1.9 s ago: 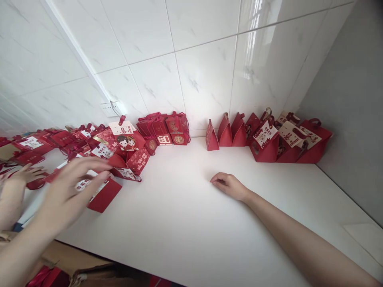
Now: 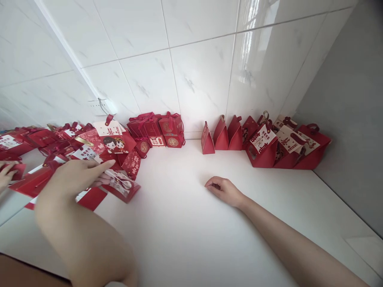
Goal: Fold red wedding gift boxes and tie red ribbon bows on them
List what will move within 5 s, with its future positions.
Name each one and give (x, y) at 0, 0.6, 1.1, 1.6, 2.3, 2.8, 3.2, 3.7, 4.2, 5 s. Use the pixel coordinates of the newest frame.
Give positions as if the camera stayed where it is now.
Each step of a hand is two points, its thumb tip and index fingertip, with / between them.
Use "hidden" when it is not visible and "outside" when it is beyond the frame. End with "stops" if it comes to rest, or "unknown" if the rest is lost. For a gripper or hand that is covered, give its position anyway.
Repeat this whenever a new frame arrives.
red triangular gift box with white couple label and strap handle: (118, 183) (198, 187) (202, 197) (203, 170) (205, 160) (205, 161) (204, 160) (204, 160) (205, 161) (201, 168)
left hand: (118, 160)/(110, 171) (188, 190)/(195, 163) (200, 175)/(191, 177) (198, 161)/(197, 157) (194, 163)/(198, 159) (194, 161)/(201, 158) (196, 162)/(200, 158) (195, 160)/(200, 156) (196, 162)/(197, 154) (192, 159)/(188, 147)
right hand: (210, 186)/(206, 188) (209, 184)/(207, 187) (223, 174)/(212, 179) (213, 176)/(212, 165) (221, 167)/(220, 173) (221, 167)/(221, 173) (220, 168)/(220, 174) (220, 169)/(220, 174) (219, 170)/(219, 174) (213, 177)/(213, 174)

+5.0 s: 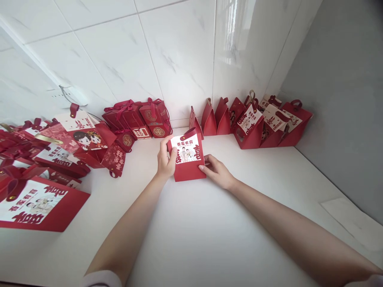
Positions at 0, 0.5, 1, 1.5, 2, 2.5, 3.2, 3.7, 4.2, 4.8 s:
red triangular gift box with white couple label and strap handle: (188, 157) (191, 149) (191, 150) (187, 160) (188, 161) (198, 143) (194, 148) (195, 148) (205, 142) (204, 140)
left hand: (177, 148)/(172, 136) (182, 151)/(185, 146) unknown
right hand: (200, 165)/(201, 162) (203, 160)/(205, 159) (203, 160)/(204, 159) (197, 173)/(197, 165) (197, 175)/(197, 165) (205, 159)/(207, 150) (202, 165)/(206, 147) (203, 161)/(203, 149) (217, 149)/(204, 151) (218, 154)/(201, 152)

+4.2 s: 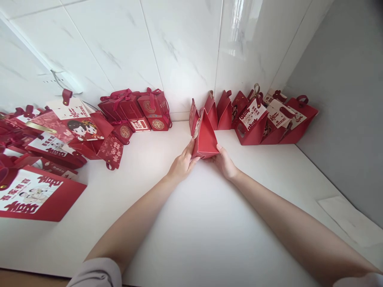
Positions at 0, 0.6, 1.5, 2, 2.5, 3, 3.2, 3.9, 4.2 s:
red triangular gift box with white couple label and strap handle: (205, 136) (204, 134) (198, 126) (189, 130) (206, 136) (181, 138) (178, 142) (207, 136) (207, 131)
left hand: (199, 158)/(196, 139) (196, 155)/(193, 141) (192, 157)/(197, 144) (179, 144)/(185, 138) (191, 151)/(197, 143) (169, 130)/(168, 115) (170, 133)/(168, 118) (201, 156)/(182, 127) (195, 154)/(193, 139)
right hand: (217, 144)/(203, 145) (218, 149)/(200, 147) (210, 154)/(204, 143) (204, 160)/(215, 137) (203, 158)/(201, 148) (198, 165)/(195, 166) (198, 166)/(195, 167) (205, 154)/(198, 154) (212, 151)/(209, 142)

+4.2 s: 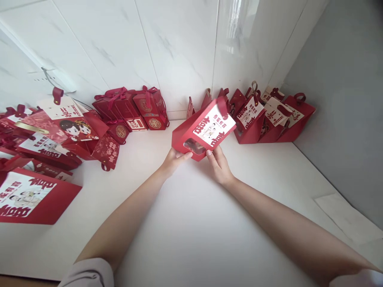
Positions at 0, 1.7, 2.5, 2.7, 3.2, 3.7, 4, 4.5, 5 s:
red triangular gift box with white couple label and strap handle: (203, 131) (194, 157) stops
left hand: (192, 154)/(190, 138) (182, 146)/(190, 149) (184, 149)/(183, 148) stops

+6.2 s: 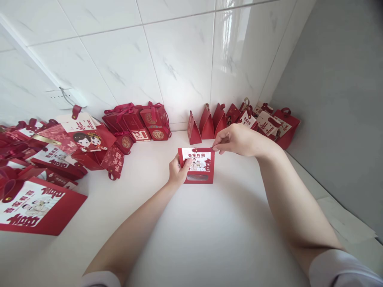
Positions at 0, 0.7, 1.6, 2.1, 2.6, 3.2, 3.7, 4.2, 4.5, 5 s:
left hand: (190, 160)/(188, 159) (190, 159)/(188, 159) (190, 159)/(188, 158) (193, 155)/(191, 155) (194, 156)/(195, 155) (191, 160)/(192, 158) (197, 157)/(196, 160) (200, 158)/(196, 159) (200, 158)/(196, 158) (195, 157)/(197, 151)
right hand: (218, 148)/(216, 151) (205, 148)/(201, 149) (201, 157)/(199, 152) (201, 153)/(200, 155) (202, 155)/(203, 158) (209, 155)/(201, 151) (217, 153)/(212, 157) (217, 150)/(213, 153) (216, 153)/(214, 157) (213, 151)/(204, 150)

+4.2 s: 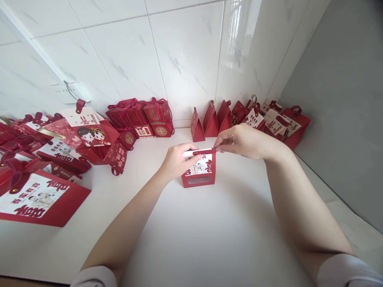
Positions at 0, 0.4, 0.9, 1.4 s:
left hand: (204, 156)/(199, 156) (204, 156)/(200, 156) (199, 154)/(201, 148) (197, 154)/(203, 149)
right hand: (222, 148)/(217, 151) (221, 150)/(219, 154) (218, 149)/(209, 148) (216, 150)/(211, 156)

